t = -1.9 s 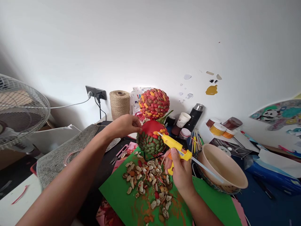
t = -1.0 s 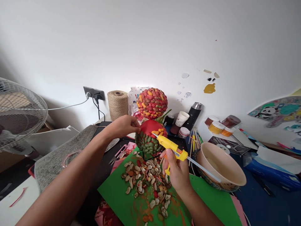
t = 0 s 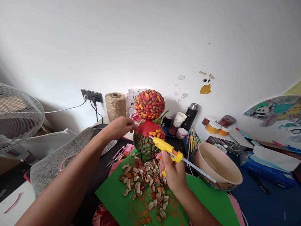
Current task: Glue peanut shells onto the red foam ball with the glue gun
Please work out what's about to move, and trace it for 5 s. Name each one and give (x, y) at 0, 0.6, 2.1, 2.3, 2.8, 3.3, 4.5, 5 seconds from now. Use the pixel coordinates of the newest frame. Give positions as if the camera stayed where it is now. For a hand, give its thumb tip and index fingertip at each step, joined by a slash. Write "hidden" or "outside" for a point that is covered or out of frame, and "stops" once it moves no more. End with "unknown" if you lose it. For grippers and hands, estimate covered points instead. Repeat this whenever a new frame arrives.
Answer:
yellow hot glue gun: (166, 148) (168, 147) (174, 142) (173, 142) (172, 144) (171, 145) (180, 142) (179, 141)
olive-brown painted peanut shell: hidden hidden hidden hidden hidden hidden (167, 140) (171, 145)
left hand: (139, 126)/(132, 133) (141, 126)/(132, 132) (141, 167)/(141, 171) (137, 163)/(139, 166) (133, 163)/(137, 165) (134, 165)/(137, 168) (172, 142)/(166, 141) (178, 149)/(171, 145)
right hand: (163, 150)/(156, 158) (166, 149)/(156, 156) (172, 145)/(162, 150) (171, 145)/(161, 150) (171, 147)/(159, 152) (170, 148)/(159, 153) (183, 144)/(166, 150) (174, 145)/(166, 147)

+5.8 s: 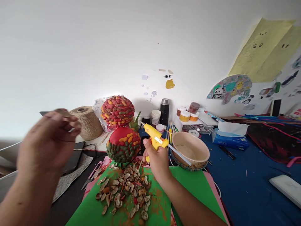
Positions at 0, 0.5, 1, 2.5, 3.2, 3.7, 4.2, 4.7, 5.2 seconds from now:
yellow hot glue gun: (155, 135) (149, 139) (146, 142) (141, 146) (146, 143) (150, 138) (150, 138) (150, 137) (144, 145)
olive-brown painted peanut shell: (66, 114) (117, 134) (121, 135) (121, 136) (120, 135) (131, 150) (139, 165) (122, 144) (119, 134)
left hand: (71, 116)/(63, 119) (119, 135)/(119, 132) (122, 136)/(122, 134) (123, 138)/(121, 137) (121, 136)/(119, 134) (132, 153)/(133, 150) (140, 166)/(142, 165) (123, 146)/(122, 142) (120, 135)/(118, 134)
right hand: (142, 137)/(147, 144) (138, 144)/(140, 152) (139, 148)/(134, 153) (135, 150)/(132, 162) (142, 146)/(134, 156) (154, 137)/(135, 147) (154, 137)/(136, 144) (155, 137)/(137, 145) (139, 150)/(131, 159)

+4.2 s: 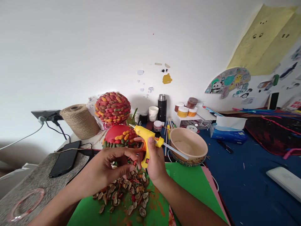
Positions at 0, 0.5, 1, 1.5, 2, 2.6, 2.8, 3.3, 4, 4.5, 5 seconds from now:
yellow hot glue gun: (147, 135) (147, 134) (140, 143) stops
olive-brown painted peanut shell: (135, 164) (116, 142) (113, 132) (118, 136) stops
left hand: (136, 164)/(139, 163) (116, 144)/(117, 140) (114, 133)/(113, 132) (120, 137)/(118, 133) (119, 136)/(118, 134) (121, 137)/(119, 135) (121, 137)/(119, 135) (121, 137)/(119, 136) (121, 138)/(120, 136) (120, 137)/(119, 134) (118, 136)/(116, 134)
right hand: (150, 134)/(133, 142) (151, 134)/(134, 142) (135, 148)/(127, 157) (135, 148)/(132, 160) (135, 147)/(134, 160) (135, 146)/(134, 160) (135, 146)/(134, 161) (134, 148)/(134, 163) (133, 148)/(130, 159) (134, 148)/(134, 161) (134, 147)/(135, 161)

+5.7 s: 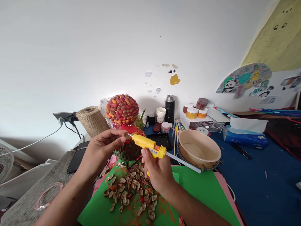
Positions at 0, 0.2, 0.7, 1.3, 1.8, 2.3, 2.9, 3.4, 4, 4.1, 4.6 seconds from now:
left hand: (127, 136)/(125, 132) (127, 136)/(125, 133) (127, 136)/(124, 131) (126, 136)/(124, 131) (126, 135)/(123, 131) (126, 135)/(123, 130) (124, 132)/(120, 129) (126, 135)/(122, 131) stops
right hand: (142, 148)/(144, 162) (142, 148)/(142, 161) (142, 148)/(142, 162) (142, 148)/(141, 161) (141, 148)/(139, 161) (141, 149)/(138, 161) (140, 150)/(137, 162) (140, 150)/(137, 161) stops

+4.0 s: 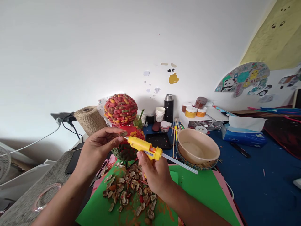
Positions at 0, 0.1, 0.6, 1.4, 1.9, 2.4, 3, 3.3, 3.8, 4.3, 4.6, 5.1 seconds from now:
yellow hot glue gun: (143, 146) (144, 146) (144, 146) (143, 145) (144, 145) (144, 146) (145, 145) (145, 145) (145, 145) (145, 144) (146, 143) (151, 141)
olive-brown painted peanut shell: (123, 134) (123, 134) (123, 134) (123, 134) (122, 134) (121, 134) (121, 134) (121, 133) (120, 133) (121, 133) (112, 129) (81, 118)
left hand: (126, 136)/(122, 131) (125, 136)/(122, 131) (126, 136)/(122, 132) (126, 136)/(122, 132) (125, 136)/(121, 132) (124, 135)/(120, 132) (124, 135)/(120, 131) (124, 135)/(120, 131) (123, 134)/(119, 130) (124, 134)/(120, 131) (117, 130)/(110, 126) (84, 121)/(81, 117)
right hand: (137, 150)/(135, 160) (137, 150)/(135, 160) (137, 150)/(134, 159) (136, 150)/(135, 160) (137, 150)/(136, 160) (139, 149)/(137, 161) (139, 149)/(138, 162) (139, 150)/(140, 163) (140, 149)/(142, 165) (140, 148)/(141, 163) (142, 147)/(142, 160) (146, 142)/(145, 156)

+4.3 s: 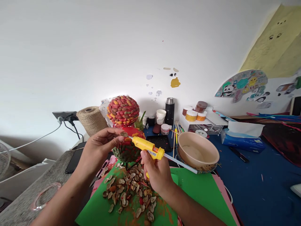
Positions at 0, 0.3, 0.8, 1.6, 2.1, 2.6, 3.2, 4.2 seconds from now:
yellow hot glue gun: (147, 146) (148, 145) (153, 143) (148, 145) (148, 145) (147, 145) stops
olive-brown painted peanut shell: (124, 134) (116, 130) (87, 118) hidden hidden hidden hidden hidden
left hand: (128, 135)/(123, 132) (121, 131)/(114, 127) (89, 121)/(85, 117) (112, 137)/(116, 138) (115, 137)/(120, 141) (116, 139)/(121, 141) stops
right hand: (142, 149)/(142, 164) (144, 148)/(143, 161) (148, 144)/(146, 157) (143, 147)/(144, 162) (143, 148)/(142, 160) (141, 148)/(140, 159) (140, 149)/(139, 161) (140, 151)/(139, 162)

